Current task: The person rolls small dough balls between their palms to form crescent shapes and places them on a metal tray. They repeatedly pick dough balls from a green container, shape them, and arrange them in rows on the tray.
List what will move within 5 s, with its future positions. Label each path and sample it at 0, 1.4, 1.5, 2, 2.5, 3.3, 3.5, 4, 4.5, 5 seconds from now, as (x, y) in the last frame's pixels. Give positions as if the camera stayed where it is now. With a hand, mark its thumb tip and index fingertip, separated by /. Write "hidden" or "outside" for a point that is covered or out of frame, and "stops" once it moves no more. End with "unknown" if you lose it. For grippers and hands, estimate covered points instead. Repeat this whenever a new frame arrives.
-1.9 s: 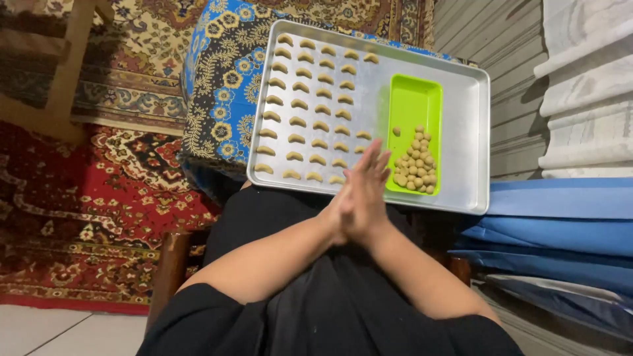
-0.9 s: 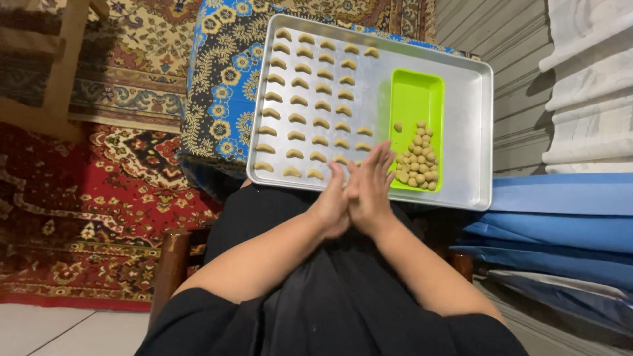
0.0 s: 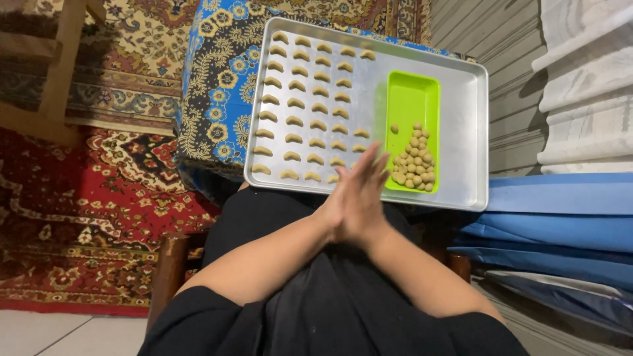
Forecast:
small tan dough piece: hidden hidden hidden hidden hidden hidden hidden hidden (347, 196) (364, 159)
left hand: (336, 201)/(374, 154) (329, 164)/(367, 165) (342, 149)/(379, 172) (333, 154)/(376, 166) (325, 157)/(368, 156) (323, 163)/(355, 153) (325, 166)/(357, 156) (321, 173)/(369, 152) (309, 161)/(349, 164) (357, 165)/(347, 148)
right hand: (338, 214)/(373, 156) (353, 176)/(388, 145) (340, 186)/(386, 144) (321, 237)/(351, 166) (321, 237)/(353, 171) (331, 191)/(373, 153) (333, 218)/(369, 154) (342, 183)/(382, 143) (341, 209)/(351, 186) (357, 199)/(355, 198)

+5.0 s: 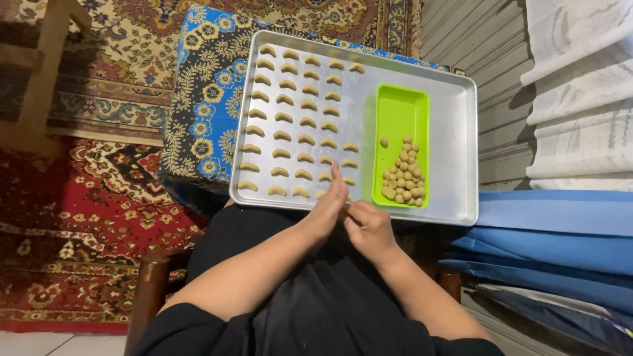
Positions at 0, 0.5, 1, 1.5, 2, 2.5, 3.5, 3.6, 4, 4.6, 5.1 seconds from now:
small tan dough piece: (350, 174) (363, 144) (352, 131) stops
left hand: (343, 181)/(334, 162) (315, 156)/(314, 157) (322, 153)/(325, 155) (324, 155)/(328, 157) (334, 162)/(336, 164) (334, 167)/(334, 169) (325, 177)/(324, 173) (303, 167)/(336, 183) (311, 170)/(349, 171) (320, 174)/(347, 178) (322, 171)/(349, 173)
right hand: (344, 215)/(342, 214) (362, 150)/(365, 144) (355, 138)/(355, 133) (354, 144)/(356, 132) (389, 172)/(392, 165) (387, 184)/(390, 178) (326, 239)/(330, 179) (322, 238)/(327, 182) (330, 215)/(336, 178) (317, 225)/(325, 185) (322, 207)/(333, 173)

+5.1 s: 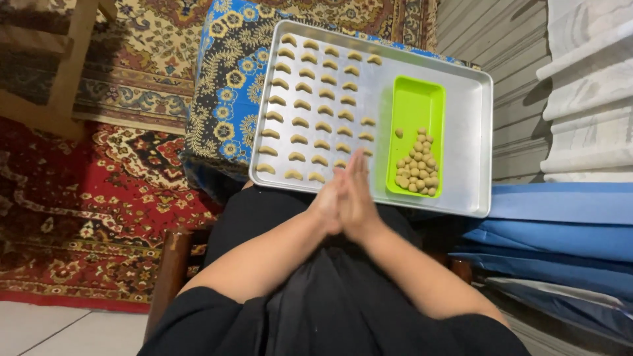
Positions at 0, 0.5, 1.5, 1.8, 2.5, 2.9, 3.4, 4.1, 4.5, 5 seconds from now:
left hand: (340, 158)/(366, 162) (342, 169)/(366, 167) (326, 163)/(359, 167) (324, 160)/(357, 158) (334, 162)/(367, 145) (330, 160)/(365, 151) (327, 153)/(374, 161) (331, 162)/(364, 154) (330, 160)/(365, 153) (322, 158)/(368, 155)
right hand: (341, 191)/(352, 159) (350, 175)/(362, 147) (338, 205)/(350, 165) (325, 222)/(345, 169) (339, 198)/(370, 155) (329, 214)/(363, 162) (330, 220)/(356, 167) (329, 220)/(358, 162) (332, 205)/(362, 160) (336, 204)/(363, 160)

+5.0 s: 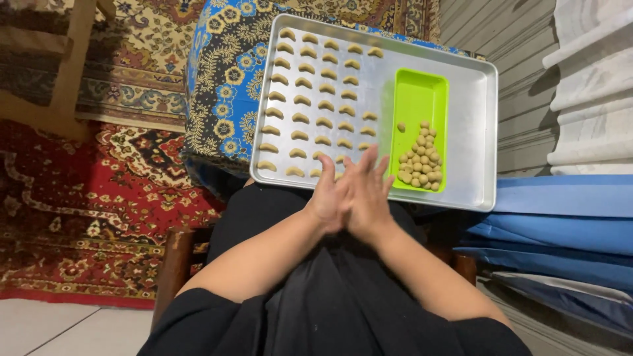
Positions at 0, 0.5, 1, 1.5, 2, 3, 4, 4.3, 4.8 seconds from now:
small tan dough piece: hidden hidden hidden hidden (348, 192) (374, 104) (370, 99) stops
small tan dough piece: (424, 125) (424, 125) (424, 125) (424, 125) (424, 125) hidden hidden hidden (373, 148)
left hand: (320, 153)/(367, 148) (329, 159)/(362, 156) (325, 158)/(359, 149) (324, 147)/(374, 150) (311, 154)/(352, 160) (331, 136)/(330, 131) (355, 139)/(352, 135) (361, 144)/(357, 141) (356, 127)/(369, 139)
right hand: (336, 199)/(363, 154) (347, 186)/(378, 141) (340, 222)/(364, 155) (330, 206)/(365, 148) (342, 203)/(350, 183) (375, 112)/(379, 107) (415, 135)/(415, 127) (421, 136)/(431, 122) (377, 148)/(378, 141)

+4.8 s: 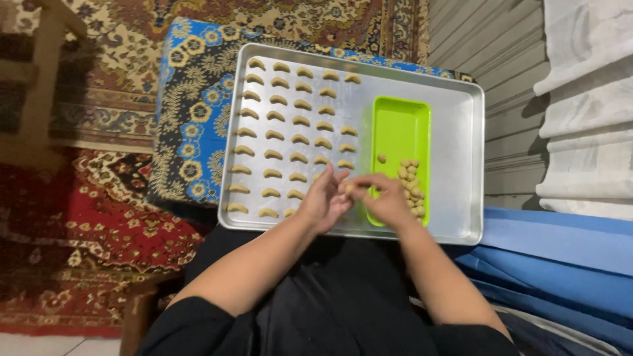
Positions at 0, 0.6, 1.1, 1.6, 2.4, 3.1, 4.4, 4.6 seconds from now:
left hand: (331, 165)/(348, 172) (312, 184)/(357, 189) (304, 238)/(326, 189) (321, 191)/(349, 190) (315, 188)/(362, 196) (303, 196)/(353, 191) stops
right hand: (354, 187)/(355, 179) (317, 215)/(343, 168) (315, 230)/(332, 189) (316, 247)/(328, 203) (322, 222)/(345, 185) (311, 256)/(339, 201) (327, 223)/(357, 182) (296, 276)/(326, 206)

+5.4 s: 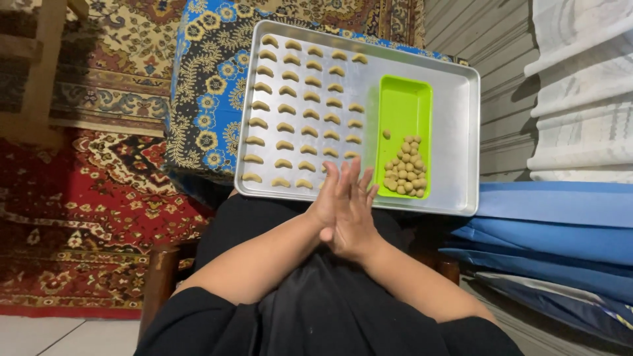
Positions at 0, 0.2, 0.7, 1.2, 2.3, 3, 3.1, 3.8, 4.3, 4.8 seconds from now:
small tan dough piece: hidden hidden hidden hidden (350, 187) (360, 124) (366, 105) (357, 94) stops
left hand: (327, 157)/(364, 157) (327, 159)/(355, 158) (331, 160)/(359, 151) (324, 168)/(366, 163) (327, 154)/(349, 159) (328, 132)/(324, 134) (323, 130)/(324, 135) (323, 134)/(326, 136) (339, 145)/(340, 147) (341, 150)/(343, 152)
right hand: (318, 231)/(348, 164) (346, 189)/(379, 145) (330, 221)/(361, 162) (329, 218)/(361, 158) (347, 194)/(350, 178) (359, 132)/(364, 127) (364, 113)/(369, 108) (359, 104)/(363, 97) (416, 147)/(413, 130) (416, 148)/(417, 136)

